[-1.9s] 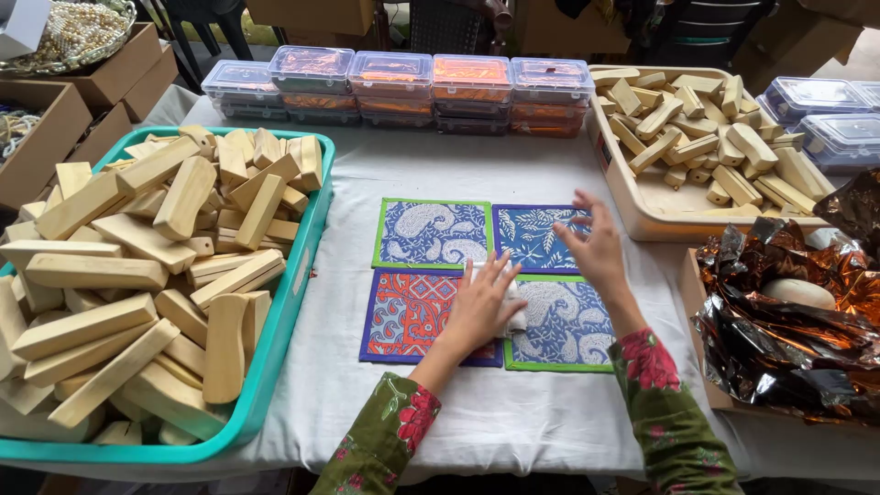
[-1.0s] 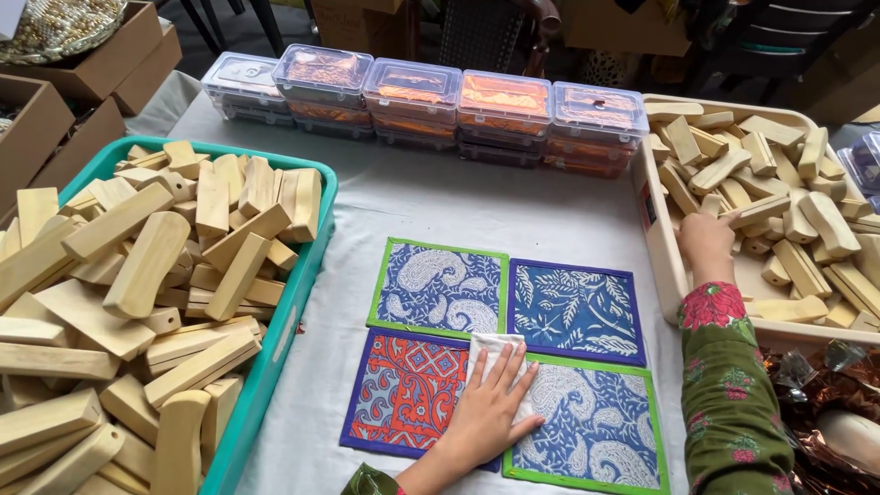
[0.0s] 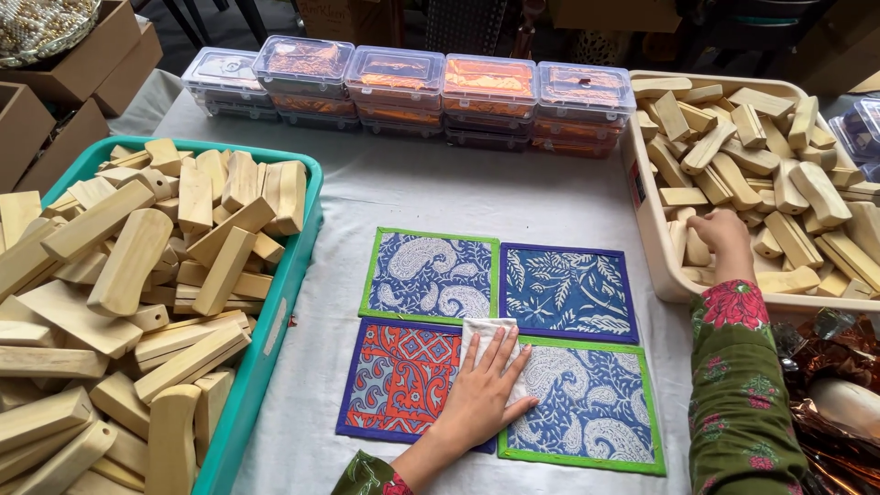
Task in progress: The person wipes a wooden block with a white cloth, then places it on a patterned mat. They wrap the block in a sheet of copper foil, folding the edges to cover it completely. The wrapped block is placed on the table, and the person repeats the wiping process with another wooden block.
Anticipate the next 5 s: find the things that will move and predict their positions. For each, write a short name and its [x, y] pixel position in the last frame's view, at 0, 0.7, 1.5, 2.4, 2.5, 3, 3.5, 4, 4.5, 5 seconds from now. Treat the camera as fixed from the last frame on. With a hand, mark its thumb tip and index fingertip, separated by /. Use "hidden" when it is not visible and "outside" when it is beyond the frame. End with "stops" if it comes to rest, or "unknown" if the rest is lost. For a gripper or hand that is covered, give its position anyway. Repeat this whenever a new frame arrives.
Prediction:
white cloth: [487, 337] [487, 337] [487, 337] [487, 337] [507, 360] [486, 300] [498, 311] [519, 302] [515, 311] [514, 311]
pale wooden block: hidden hidden hidden [731, 241] [682, 251] [514, 406] [451, 484] outside stops
pale wooden block: hidden hidden hidden [744, 214] [701, 214] [553, 286] [523, 312] [495, 336] stops
left hand: [538, 401]/[527, 346] [537, 401]/[528, 346] [538, 401]/[527, 346] [539, 383]/[520, 329] [502, 335]/[487, 301] [449, 305]/[435, 289] [466, 313]/[453, 280] [466, 298]/[424, 271] [481, 314]/[481, 298] [457, 301]/[462, 295]
right hand: [682, 220]/[701, 220] [685, 223]/[712, 208] [756, 258]/[802, 242] [740, 223]/[759, 213] [701, 222]/[702, 199] [550, 289]/[552, 242] [504, 312]/[494, 280] [527, 299]/[546, 277] [512, 310]/[518, 291] [535, 309]/[543, 278]

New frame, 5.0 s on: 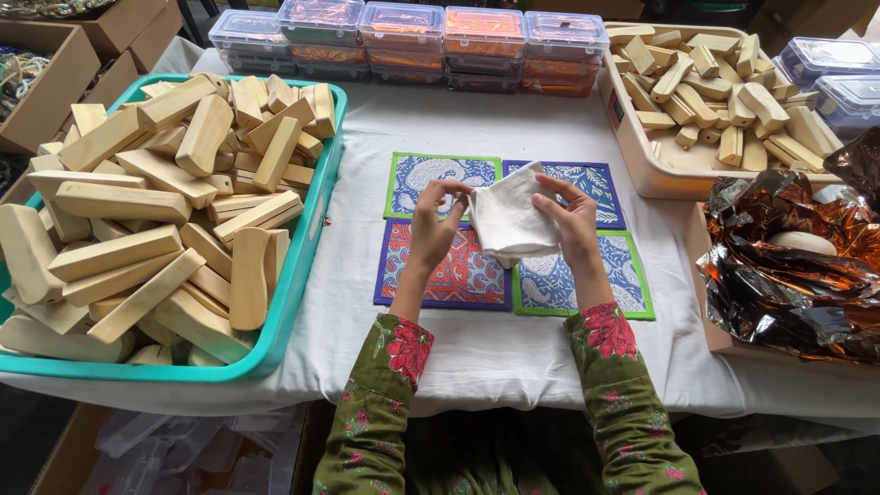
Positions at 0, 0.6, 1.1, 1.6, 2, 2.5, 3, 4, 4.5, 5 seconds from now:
white cloth: [512, 216] [481, 235] [529, 204] [516, 218] [522, 225] [572, 204] [509, 224] [518, 221] [540, 217] [548, 192]
pale wooden block: [506, 260] [528, 224] [544, 199] [525, 181] [506, 215] [571, 231] [503, 195] [505, 190] [517, 214] [557, 228]
left hand: [465, 199]/[469, 193] [462, 200]/[463, 192] [532, 237]/[508, 188] [514, 234]/[488, 181] [487, 204]/[492, 187] [555, 269]/[546, 219] [514, 232]/[474, 172] [523, 239]/[501, 185] [511, 228]/[502, 200] [544, 266]/[539, 247]
right hand: [531, 199]/[536, 176] [482, 226]/[490, 196] [563, 188]/[537, 178] [532, 192]/[513, 189] [529, 196]/[516, 204] [591, 193]/[564, 188] [521, 199]/[504, 198] [522, 205]/[508, 195] [557, 188]/[539, 189] [572, 194]/[549, 190]

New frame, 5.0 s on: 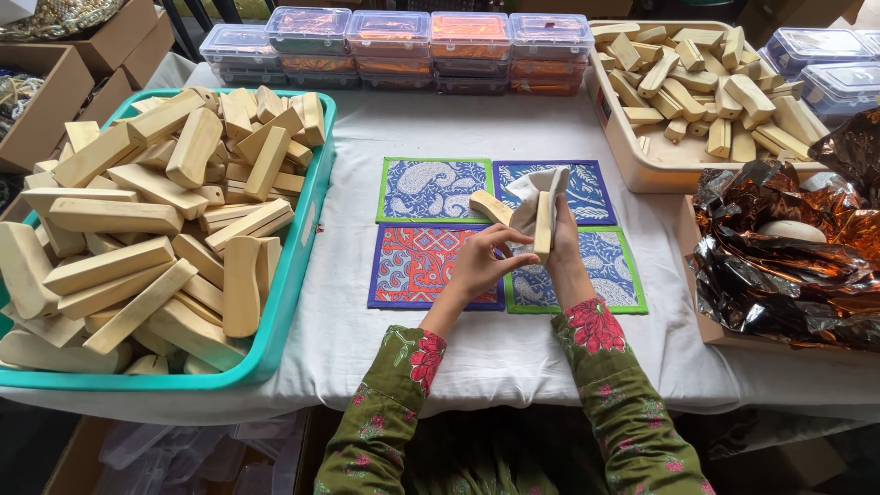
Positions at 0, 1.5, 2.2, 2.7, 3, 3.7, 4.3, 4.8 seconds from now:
white cloth: [540, 190] [545, 191] [521, 202] [546, 189] [501, 200] [540, 191] [492, 213] [560, 193]
pale wooden block: [543, 223] [540, 220] [486, 214] [534, 218] [493, 196] [539, 228] [471, 207] [551, 236]
left hand: [536, 262]/[532, 244] [535, 254]/[518, 207] [501, 222]/[481, 202] [535, 257]/[518, 206] [511, 235]/[468, 178] [540, 263]/[536, 240] [502, 234]/[452, 180] [543, 266]/[543, 238]
right hand: [563, 190]/[540, 187] [568, 191]/[542, 189] [535, 189]/[518, 188] [564, 186]/[546, 180] [510, 201]/[494, 195] [561, 193]/[543, 191] [505, 208]/[491, 209] [584, 191]/[564, 188]

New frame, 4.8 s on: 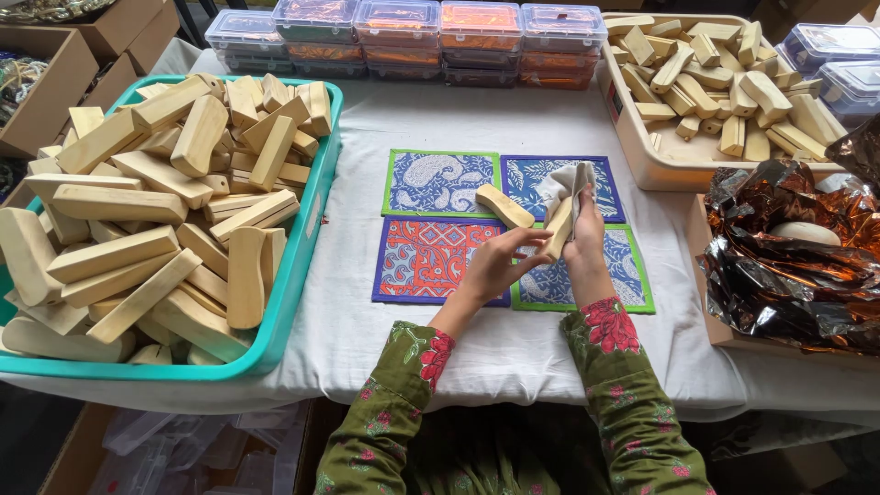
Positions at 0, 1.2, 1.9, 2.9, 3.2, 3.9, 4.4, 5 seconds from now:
white cloth: [567, 187] [542, 184] [537, 178] [526, 189] [565, 178] [513, 191] [527, 182] [516, 203]
pale wooden block: [557, 230] [510, 207] [544, 219] [493, 209] [559, 219] [500, 198] [490, 217] [488, 237]
pale wooden block: [505, 206] [505, 206] [505, 206] [505, 206] [505, 206] [505, 206] [505, 206] [506, 182]
left hand: [550, 260]/[550, 232] [504, 209]/[484, 188] [549, 262]/[532, 197] [486, 201]/[476, 203] [536, 244]/[535, 224] [522, 232]/[483, 173] [480, 194]/[472, 180] [483, 211]/[465, 185]
right hand: [592, 185]/[571, 182] [577, 180]/[548, 181] [563, 186]/[543, 182] [529, 198]/[520, 192] [590, 181]/[575, 172] [520, 198]/[506, 199] [535, 190]/[538, 184] [532, 195]/[527, 179]

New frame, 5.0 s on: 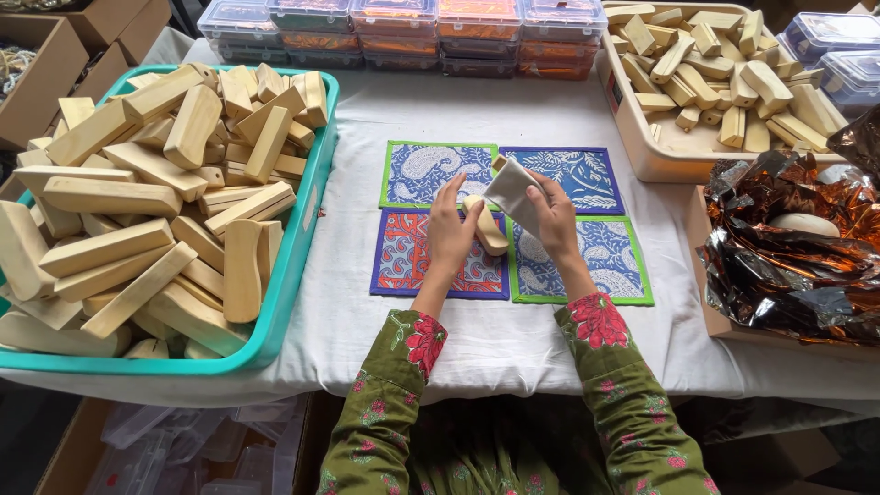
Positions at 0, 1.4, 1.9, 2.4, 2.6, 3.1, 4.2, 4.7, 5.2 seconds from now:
white cloth: [514, 194] [548, 169] [523, 183] [512, 192] [536, 177] [567, 174] [535, 173] [563, 165] [518, 183]
pale wooden block: [502, 168] [544, 214] [510, 189] [504, 203] [514, 207] [558, 218] [509, 202] [556, 212] [508, 181]
left hand: [481, 203]/[463, 176] [547, 259]/[530, 191] [528, 240]/[491, 168] [503, 218]/[482, 166] [510, 213]/[491, 187] [535, 237]/[537, 219] [508, 213]/[494, 186] [544, 250]/[542, 230] [513, 219]/[487, 168]
right hand: [530, 186]/[525, 170] [560, 190]/[537, 183] [534, 191]/[512, 180] [525, 194]/[513, 196] [559, 179]/[541, 177] [586, 180]/[572, 175] [556, 178]/[538, 174] [587, 176]/[557, 172] [524, 193]/[505, 190]

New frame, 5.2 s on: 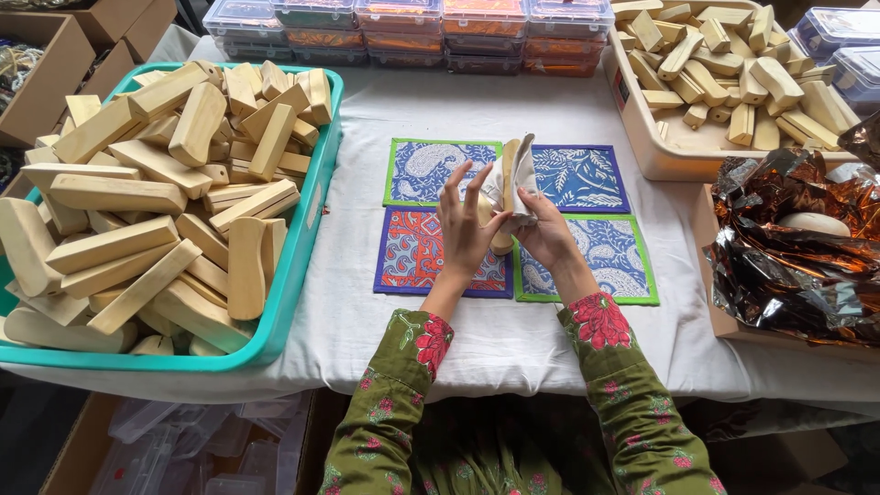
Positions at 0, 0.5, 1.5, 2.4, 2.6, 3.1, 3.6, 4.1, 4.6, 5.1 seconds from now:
white cloth: [520, 179] [520, 175] [566, 174] [559, 175] [548, 177] [527, 184] [534, 181] [552, 186] [551, 170] [520, 179]
pale wooden block: [509, 176] [504, 193] [563, 216] [550, 200] [551, 203] [529, 191] [519, 188] [516, 202] [550, 197] [503, 180]
left hand: [515, 214]/[488, 164] [504, 200]/[475, 154] [551, 255]/[555, 220] [524, 217]/[524, 203] [544, 232]/[530, 201] [537, 227]/[506, 173] [540, 226]/[508, 172] [514, 204]/[499, 184] [539, 232]/[538, 203] [524, 227]/[500, 167]
right hand: [526, 188]/[507, 185] [526, 187]/[511, 194] [590, 186]/[568, 175] [579, 173]/[566, 162] [573, 182]/[553, 173] [547, 186]/[528, 176] [542, 180]/[523, 179] [572, 180]/[549, 179] [585, 175]/[566, 163] [524, 193]/[509, 181]

